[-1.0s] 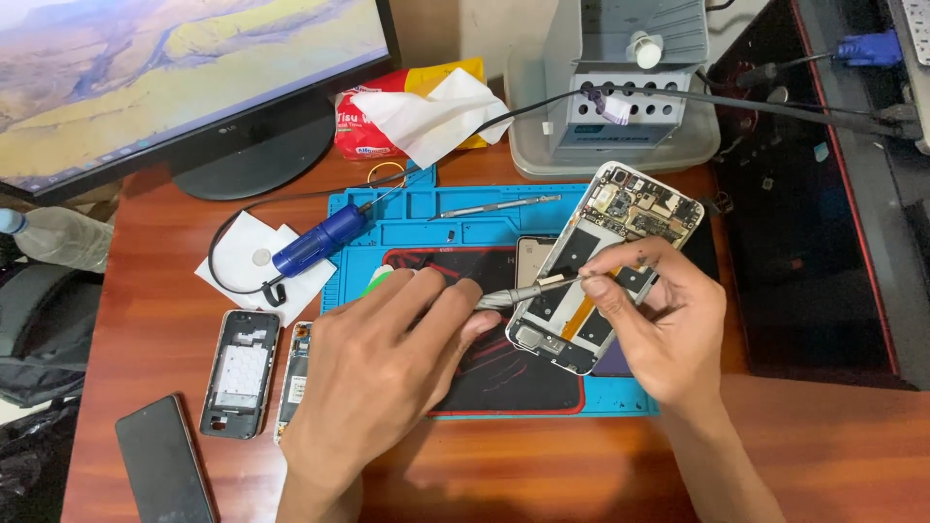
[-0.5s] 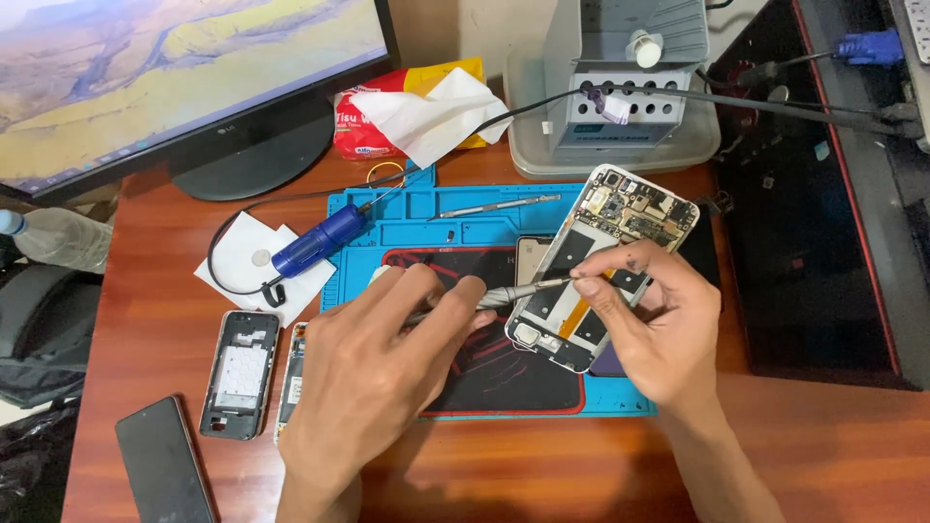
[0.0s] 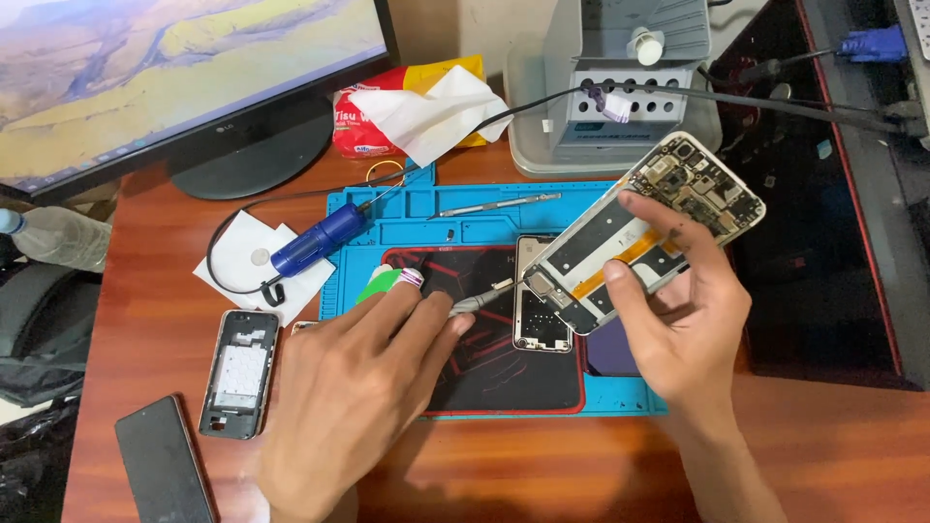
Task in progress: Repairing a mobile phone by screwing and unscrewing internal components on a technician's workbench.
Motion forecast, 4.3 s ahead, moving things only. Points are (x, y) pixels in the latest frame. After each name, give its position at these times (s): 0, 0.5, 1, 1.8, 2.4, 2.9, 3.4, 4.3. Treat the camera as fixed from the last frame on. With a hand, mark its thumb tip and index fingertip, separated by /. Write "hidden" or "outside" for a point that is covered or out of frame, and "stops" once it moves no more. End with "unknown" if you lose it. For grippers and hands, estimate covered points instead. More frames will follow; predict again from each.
left hand: (460, 310)/(433, 325) (462, 308)/(431, 332) (490, 317)/(471, 278) (490, 300)/(448, 305) (466, 297)/(460, 298) (475, 293)/(468, 282) (502, 302)/(487, 294) (465, 299)/(459, 298)
right hand: (614, 260)/(629, 201) (615, 260)/(634, 203) (619, 258)/(635, 211) (619, 257)/(635, 209) (616, 257)/(631, 204) (566, 295)/(581, 229) (560, 289)/(559, 285) (597, 267)/(601, 267)

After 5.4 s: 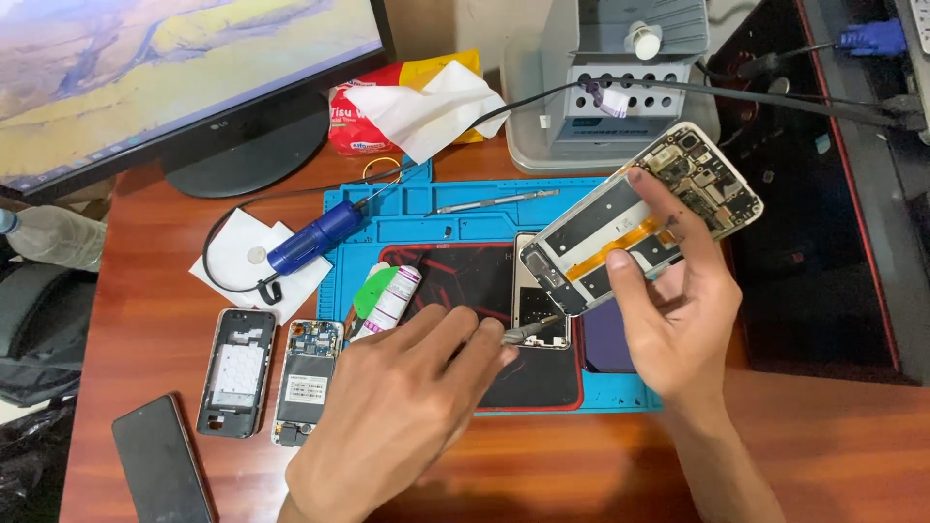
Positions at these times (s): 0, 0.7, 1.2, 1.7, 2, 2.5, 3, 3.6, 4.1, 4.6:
left hand: (511, 344)/(483, 343) (463, 363)/(528, 325) (468, 347)/(523, 315) (464, 348)/(513, 320) (477, 345)/(525, 316) (470, 338)/(517, 314) (519, 319)/(492, 326) (442, 302)/(429, 299) (509, 252)/(487, 261) (474, 254)/(437, 257)
right hand: (620, 248)/(638, 184) (619, 244)/(636, 183) (617, 242)/(632, 184) (616, 244)/(632, 184) (613, 245)/(622, 185) (610, 243)/(622, 185) (604, 242)/(614, 182) (512, 294)/(529, 182) (512, 296)/(532, 188) (552, 254)/(551, 233)

